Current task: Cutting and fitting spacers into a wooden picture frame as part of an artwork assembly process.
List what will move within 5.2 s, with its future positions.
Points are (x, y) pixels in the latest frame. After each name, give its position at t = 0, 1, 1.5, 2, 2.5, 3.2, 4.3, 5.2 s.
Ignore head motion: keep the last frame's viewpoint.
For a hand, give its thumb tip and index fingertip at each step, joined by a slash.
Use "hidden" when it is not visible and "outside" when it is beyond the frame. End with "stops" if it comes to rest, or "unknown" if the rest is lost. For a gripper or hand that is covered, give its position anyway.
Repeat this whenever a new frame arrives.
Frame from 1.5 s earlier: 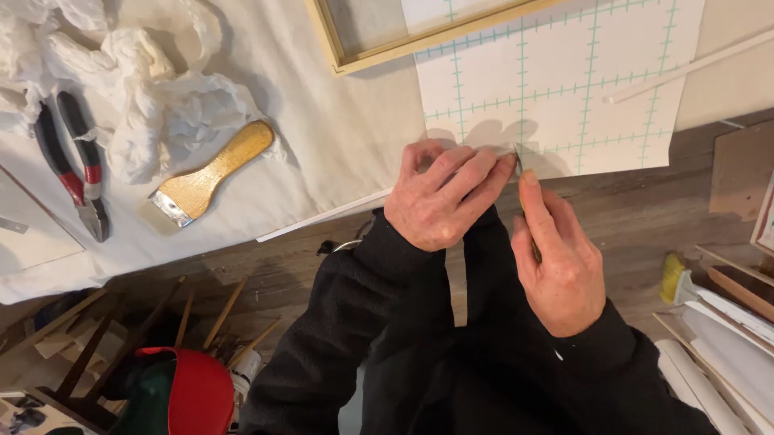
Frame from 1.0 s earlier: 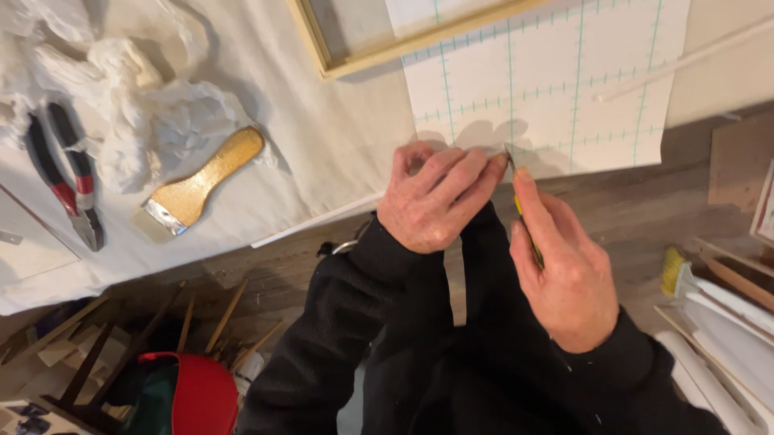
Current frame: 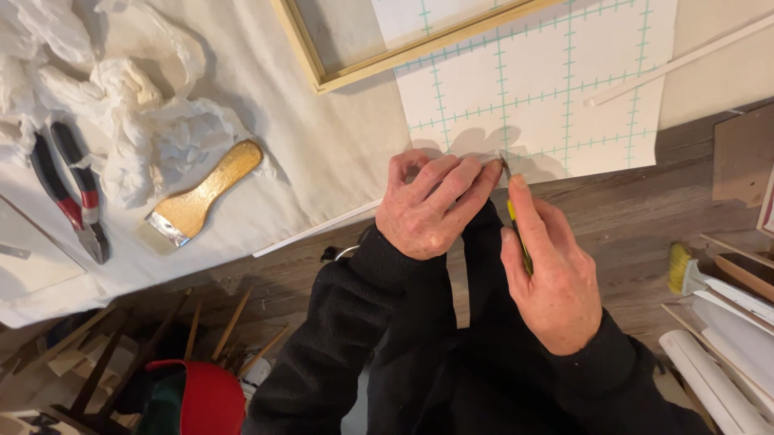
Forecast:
yellow and black utility knife: (515, 217) (513, 220) (526, 206) (557, 206) (511, 160) (559, 275) (429, 329) outside
thin white spacer strip: (374, 205) (370, 206) (368, 210) (366, 220) (367, 216) (343, 312) outside outside
left hand: (478, 186)/(495, 159) (469, 192)/(488, 159) (470, 194)/(485, 166) (467, 197)/(484, 173) (464, 199)/(478, 173) (442, 299)/(430, 295) outside outside
right hand: (504, 231)/(516, 177) (508, 233)/(515, 182) (522, 236)/(511, 182) (527, 211)/(575, 147) (503, 173)/(495, 121) (563, 292)/(544, 257) (419, 333)/(393, 304) outside

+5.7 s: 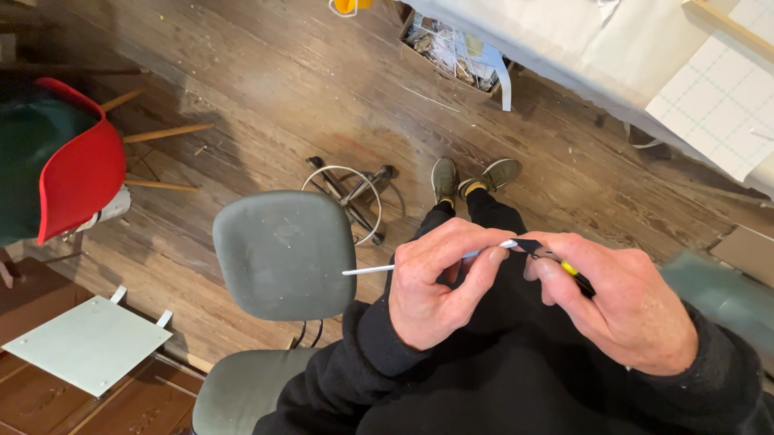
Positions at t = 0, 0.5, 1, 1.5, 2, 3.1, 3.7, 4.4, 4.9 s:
yellow and black utility knife: (570, 269) (580, 293) (566, 272) (581, 266) (588, 259) (584, 262) (558, 279) (579, 268) (551, 280)
thin white spacer strip: (435, 259) (468, 271) (472, 277) (471, 282) (463, 285) stops
left hand: (497, 252)/(506, 234) (509, 259)/(522, 236) (512, 267)/(526, 244) (512, 272)/(521, 253) (506, 268)/(519, 244) (507, 272)/(522, 251) (509, 273)/(524, 248) (505, 280)/(521, 258) (507, 276)/(522, 255)
right hand: (543, 270)/(531, 236) (551, 268)/(554, 243) (552, 279)/(546, 242) (557, 275)/(545, 240) (567, 271)/(544, 232) (562, 271)/(540, 237) (555, 283)/(546, 247) (559, 283)/(542, 243) (553, 288)/(542, 250)

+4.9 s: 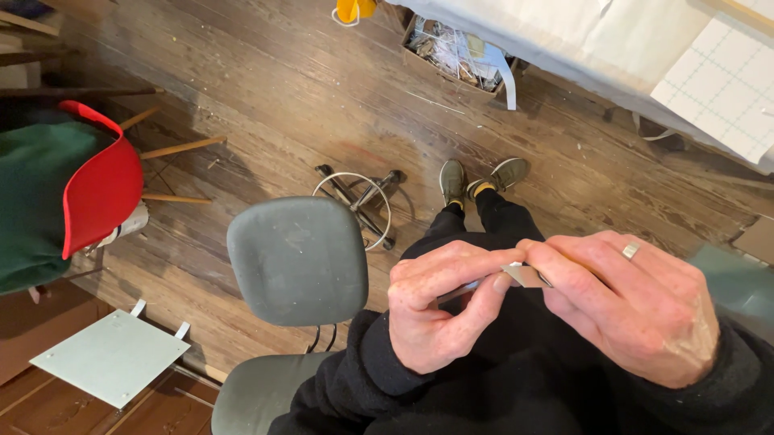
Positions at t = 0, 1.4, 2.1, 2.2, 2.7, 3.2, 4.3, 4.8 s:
yellow and black utility knife: (548, 277) (567, 281) (554, 286) (552, 289) (570, 277) (576, 264) (571, 268) (580, 271)
left hand: (502, 274)/(514, 252) (511, 279)/(524, 260) (515, 285)/(520, 264) (512, 284)/(518, 260) (516, 290)/(520, 269) (509, 280)/(520, 260) (500, 280)/(508, 258) (501, 274)/(506, 251)
right hand: (551, 284)/(536, 246) (543, 284)/(543, 267) (546, 287)/(545, 251) (538, 291)/(541, 255) (539, 292)/(535, 254) (543, 275)/(538, 241) (543, 280)/(539, 253) (550, 280)/(550, 252)

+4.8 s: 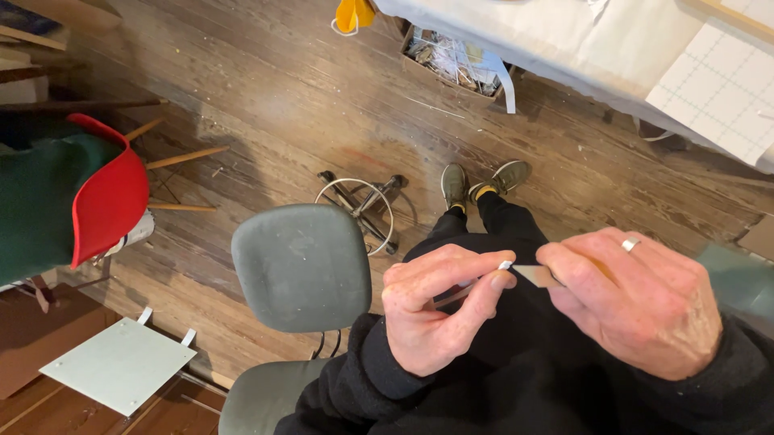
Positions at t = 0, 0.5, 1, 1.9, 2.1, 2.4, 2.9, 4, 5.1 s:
yellow and black utility knife: (580, 271) (573, 272) (570, 272) (569, 278) (572, 279) (573, 274) (559, 282) (579, 273) (586, 271)
thin white spacer strip: (457, 294) (464, 292) (468, 292) (464, 300) (464, 301) (466, 301) (469, 299) stops
left hand: (501, 276)/(505, 252) (509, 284)/(516, 262) (508, 282)/(514, 263) (510, 287)/(516, 267) (510, 288)/(516, 269) (512, 287)/(519, 268) (516, 285)/(522, 258) (516, 285)/(523, 263) (519, 283)/(527, 258)
right hand: (550, 280)/(550, 252) (540, 289)/(536, 256) (537, 285)/(537, 256) (541, 295)/(537, 260) (542, 295)/(538, 260) (542, 289)/(539, 258) (546, 290)/(545, 261) (548, 285)/(545, 255) (552, 286)/(551, 254)

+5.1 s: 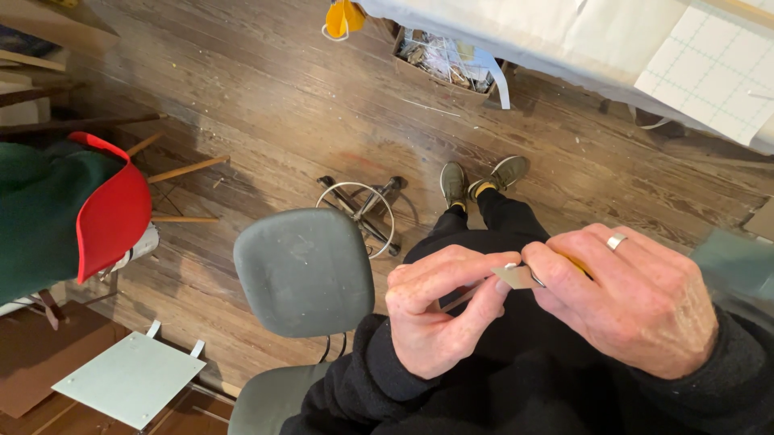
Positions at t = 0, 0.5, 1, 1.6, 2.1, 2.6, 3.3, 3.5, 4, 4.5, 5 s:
yellow and black utility knife: (571, 265) (570, 267) (572, 264) (567, 267) (565, 268) (568, 260) (579, 283) (607, 249) (602, 283) outside outside
thin white spacer strip: (460, 298) (460, 302) (457, 302) (458, 298) (457, 298) (455, 300) (448, 302) (460, 302) (407, 312) (561, 244) (723, 222)
left hand: (504, 280)/(510, 254) (507, 281)/(512, 257) (504, 281)/(506, 257) (502, 283)/(507, 259) (500, 283)/(506, 259) (500, 279)/(506, 255) (502, 287)/(508, 277) (504, 287)/(514, 274) (470, 288)/(477, 264) (695, 278)/(732, 251) outside
right hand: (539, 281)/(535, 249) (538, 284)/(532, 249) (538, 279)/(535, 250) (537, 288)/(531, 252) (533, 288)/(528, 250) (532, 277)/(528, 245) (517, 281)/(520, 262) (557, 254)/(554, 242) (564, 273)/(574, 285) (692, 317)/(717, 289) outside

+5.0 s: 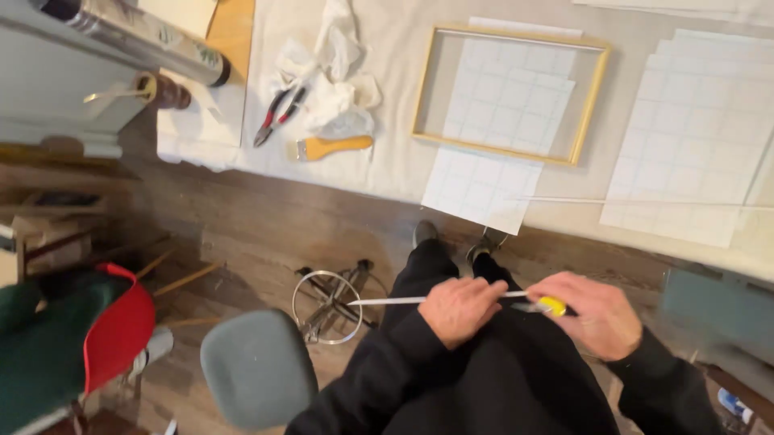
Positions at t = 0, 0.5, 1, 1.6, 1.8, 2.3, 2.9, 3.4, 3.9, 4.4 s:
yellow and black utility knife: (553, 307) (652, 197) (630, 156) (589, 154) (585, 154) (588, 159) (591, 148) (540, 56) (545, 53) (578, 84)
thin white spacer strip: (438, 298) (522, 187) (515, 149) (496, 143) (496, 146) (498, 147) (497, 147) (495, 157) (485, 148) hidden
light wooden picture frame: (510, 93) (510, 93) (510, 93) (510, 93) (510, 93) (510, 93) (510, 93) (510, 103) (515, 97) (503, 77)
left hand: (497, 309)/(503, 287) (425, 188)/(428, 174) (408, 163)/(406, 152) (424, 145)/(425, 128) (425, 141)/(427, 135) (428, 142)/(430, 136) (421, 142)/(421, 135) (494, 175)/(493, 170) (493, 171)/(478, 160) (454, 112)/(436, 95)
right hand: (541, 306)/(532, 285) (621, 195)/(625, 190) (607, 156)/(612, 153) (571, 153)/(583, 154) (570, 155)/(582, 154) (575, 163)/(582, 159) (571, 155)/(581, 151) (546, 73)/(541, 59) (548, 70)/(555, 58) (560, 96)/(577, 97)

